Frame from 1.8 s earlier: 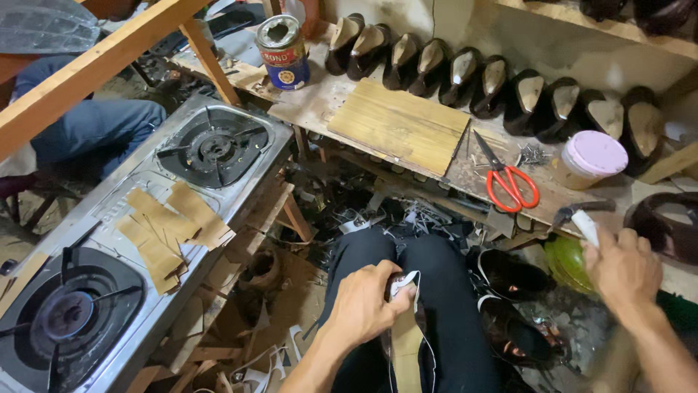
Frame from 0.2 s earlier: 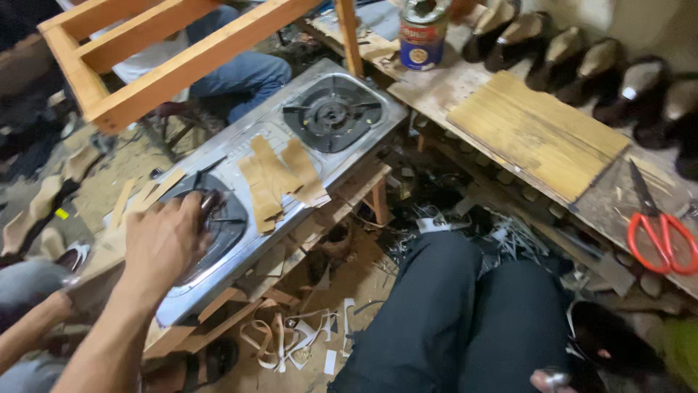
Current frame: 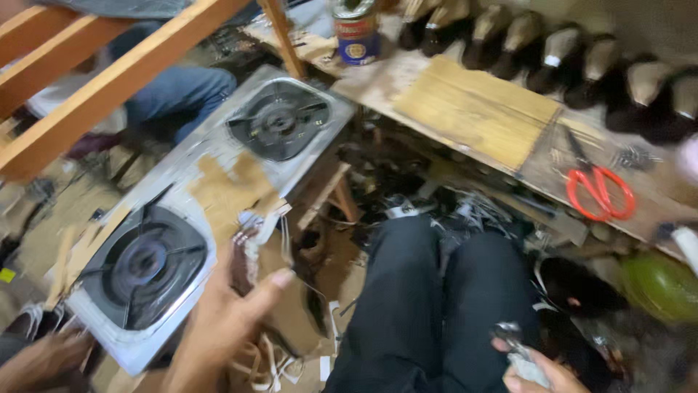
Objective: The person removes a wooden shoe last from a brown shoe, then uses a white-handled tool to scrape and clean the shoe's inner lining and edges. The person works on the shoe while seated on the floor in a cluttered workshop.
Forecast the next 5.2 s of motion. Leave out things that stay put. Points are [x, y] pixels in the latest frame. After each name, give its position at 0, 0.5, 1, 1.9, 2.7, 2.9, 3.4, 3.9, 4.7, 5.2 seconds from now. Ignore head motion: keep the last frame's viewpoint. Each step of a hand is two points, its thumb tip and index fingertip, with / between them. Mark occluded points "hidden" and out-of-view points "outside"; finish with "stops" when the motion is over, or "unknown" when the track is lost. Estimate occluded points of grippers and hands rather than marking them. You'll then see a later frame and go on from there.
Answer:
brown shoe on a wooden last: [281, 286] [476, 374] [500, 389] [503, 326] [483, 329] [492, 341] [485, 328] [490, 342] [497, 344] [490, 338]
metal lasting pliers with white-wrapped handles: [521, 358] outside outside [540, 328] [516, 361] [529, 374] [514, 329] [523, 368] [524, 367] [501, 353]
left hand: [282, 279]/[265, 241] [488, 378]/[480, 321] outside/[499, 349] [508, 347]/[501, 279] [482, 321]/[485, 292] [494, 335]/[488, 294] [471, 330]/[489, 284] [488, 340]/[485, 300] [489, 347]/[489, 307] [474, 332]/[478, 298]
right hand: [502, 368]/[493, 340] outside outside [566, 364]/[544, 307] [516, 380]/[500, 355] outside/[521, 392] [524, 352]/[514, 306] outside/[512, 374] outside/[511, 347] [502, 379]/[503, 329]

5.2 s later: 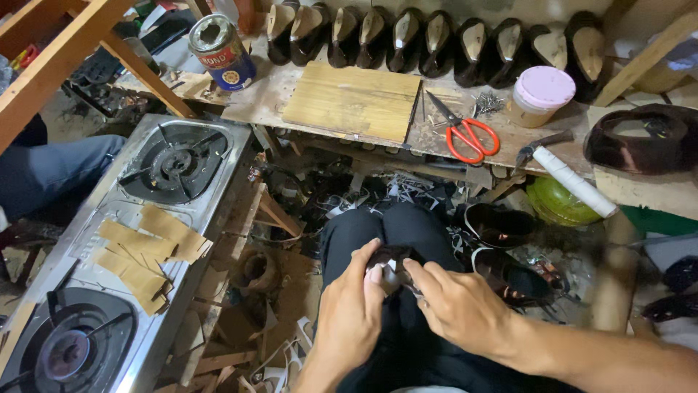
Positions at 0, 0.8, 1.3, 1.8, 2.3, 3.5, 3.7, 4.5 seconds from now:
brown shoe on a wooden last: [389, 269] [386, 272] [388, 277] [378, 281] [365, 273] [388, 271] [389, 268] [388, 276]
metal lasting pliers with white-wrapped handles: [412, 282] [402, 294] [401, 306] [410, 275] [371, 280] [414, 295] [412, 296] [407, 309]
left hand: [374, 269]/[374, 241] [369, 274]/[369, 249] [371, 281]/[371, 261] [357, 280]/[360, 257] [365, 281]/[366, 250] [382, 303]/[376, 258] [378, 291]/[375, 257] [380, 298]/[382, 269]
right hand: [420, 302]/[407, 261] [411, 315]/[397, 271] [404, 321]/[398, 283] [398, 296]/[397, 268] [389, 282]/[369, 247] [428, 312]/[406, 281] [419, 309]/[406, 280] [432, 333]/[407, 291]

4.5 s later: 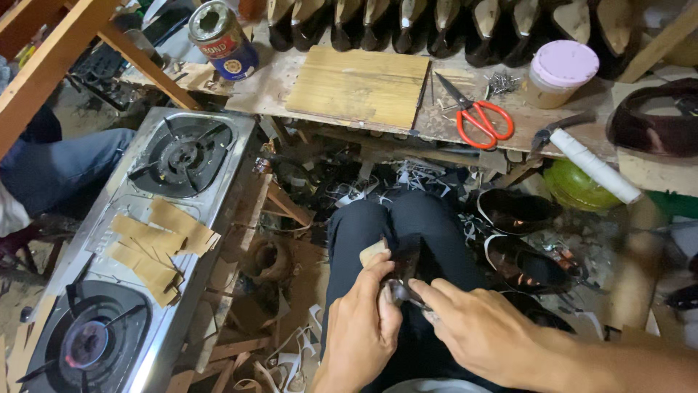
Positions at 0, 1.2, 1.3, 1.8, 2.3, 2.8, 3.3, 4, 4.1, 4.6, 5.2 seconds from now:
brown shoe on a wooden last: [395, 271] [393, 276] [393, 275] [385, 280] [395, 280] [392, 284] [394, 279] [394, 275] [392, 273] [386, 267] [374, 265]
metal lasting pliers with white-wrapped handles: [417, 302] [415, 317] [419, 315] [413, 322] [421, 327] [423, 350] [423, 341] [416, 323] [410, 316] [399, 301] [427, 278]
left hand: [387, 293]/[388, 263] [387, 303]/[388, 272] [391, 305]/[391, 274] [381, 306]/[380, 277] [388, 312]/[385, 281] [376, 311]/[377, 280] [387, 321]/[386, 289] [386, 308]/[385, 282] [379, 301]/[379, 276] [362, 283]/[363, 258] [353, 271]/[357, 248]
right hand: [442, 328]/[416, 284] [419, 331]/[415, 296] [426, 336]/[416, 300] [416, 340]/[409, 310] [431, 347]/[412, 309] [422, 356]/[413, 371] [432, 346]/[417, 361] [420, 337]/[431, 333] [413, 328]/[427, 327] [393, 311]/[401, 323] [404, 293]/[397, 284]

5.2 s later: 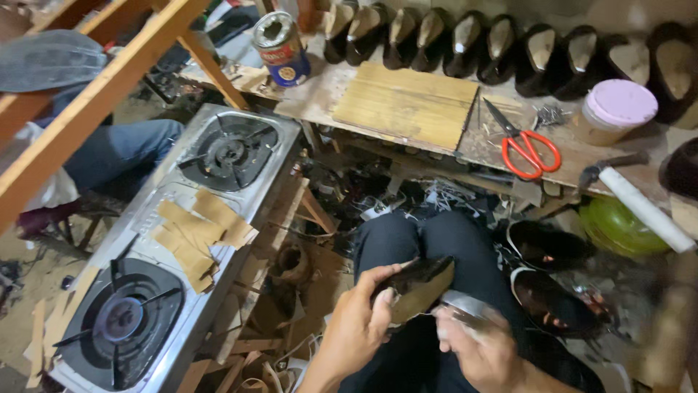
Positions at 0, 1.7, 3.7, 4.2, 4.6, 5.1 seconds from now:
brown shoe on a wooden last: [412, 290] [420, 264] hidden [434, 295] [440, 313] [436, 318]
white-handled hammer: [637, 204] [637, 204] [637, 204] [637, 204] [636, 188] [564, 303]
left hand: [391, 293]/[396, 270] [433, 243]/[419, 234] [450, 221]/[447, 213] [445, 275]/[449, 255] [446, 233]/[461, 250] [437, 224]/[457, 248]

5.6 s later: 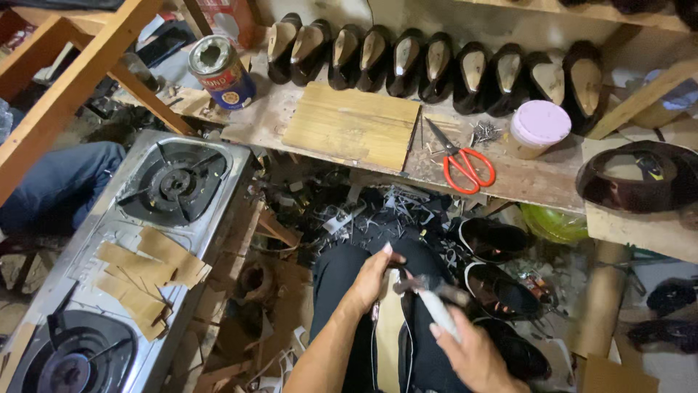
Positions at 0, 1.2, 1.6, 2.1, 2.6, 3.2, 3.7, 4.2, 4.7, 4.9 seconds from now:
brown shoe on a wooden last: [390, 330] [390, 330] [390, 339] [376, 341] [372, 311] [373, 288] [374, 270] [399, 302] [393, 334] [394, 339]
white-handled hammer: [438, 311] [444, 289] [447, 314] [435, 330] [541, 202] [559, 202] stops
left hand: [389, 239]/[408, 257] [373, 244]/[404, 260] [370, 261]/[400, 287] [338, 267]/[374, 287] [351, 273]/[374, 279] [327, 232]/[365, 238] [290, 245]/[331, 225] [403, 318]/[389, 259] [400, 332]/[379, 269] [405, 330]/[383, 269]
right hand: [442, 333]/[446, 312] [446, 311]/[448, 314] [462, 330]/[462, 300] [435, 352]/[431, 331] [531, 207]/[550, 187] [465, 195]/[484, 166] [438, 262]/[452, 223] [398, 304]/[396, 250] [397, 318]/[388, 282] [406, 310]/[398, 286]

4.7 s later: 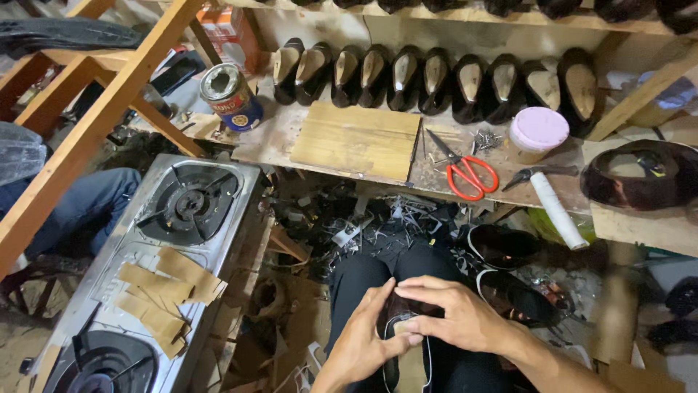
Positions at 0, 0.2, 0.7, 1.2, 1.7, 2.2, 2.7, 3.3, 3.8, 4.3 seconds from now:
brown shoe on a wooden last: [407, 344] [408, 349] [418, 327] [417, 338] [416, 337] [420, 333] [409, 352] [410, 360] [400, 346] [414, 358]
left hand: [414, 341]/[390, 279] [419, 339]/[394, 280] [429, 328]/[410, 277] [425, 322]/[403, 279] [425, 323]/[402, 279] [430, 321]/[407, 278] [417, 335]/[398, 285] [413, 339]/[401, 294] [407, 327]/[397, 289] [420, 326]/[403, 286]
right hand: [410, 327]/[399, 292] [418, 318]/[409, 295] [431, 307]/[431, 297] [429, 315]/[435, 303] [423, 307]/[428, 296] [429, 304]/[434, 296] [413, 323]/[404, 290] [412, 333]/[403, 304] [430, 354]/[430, 341] outside

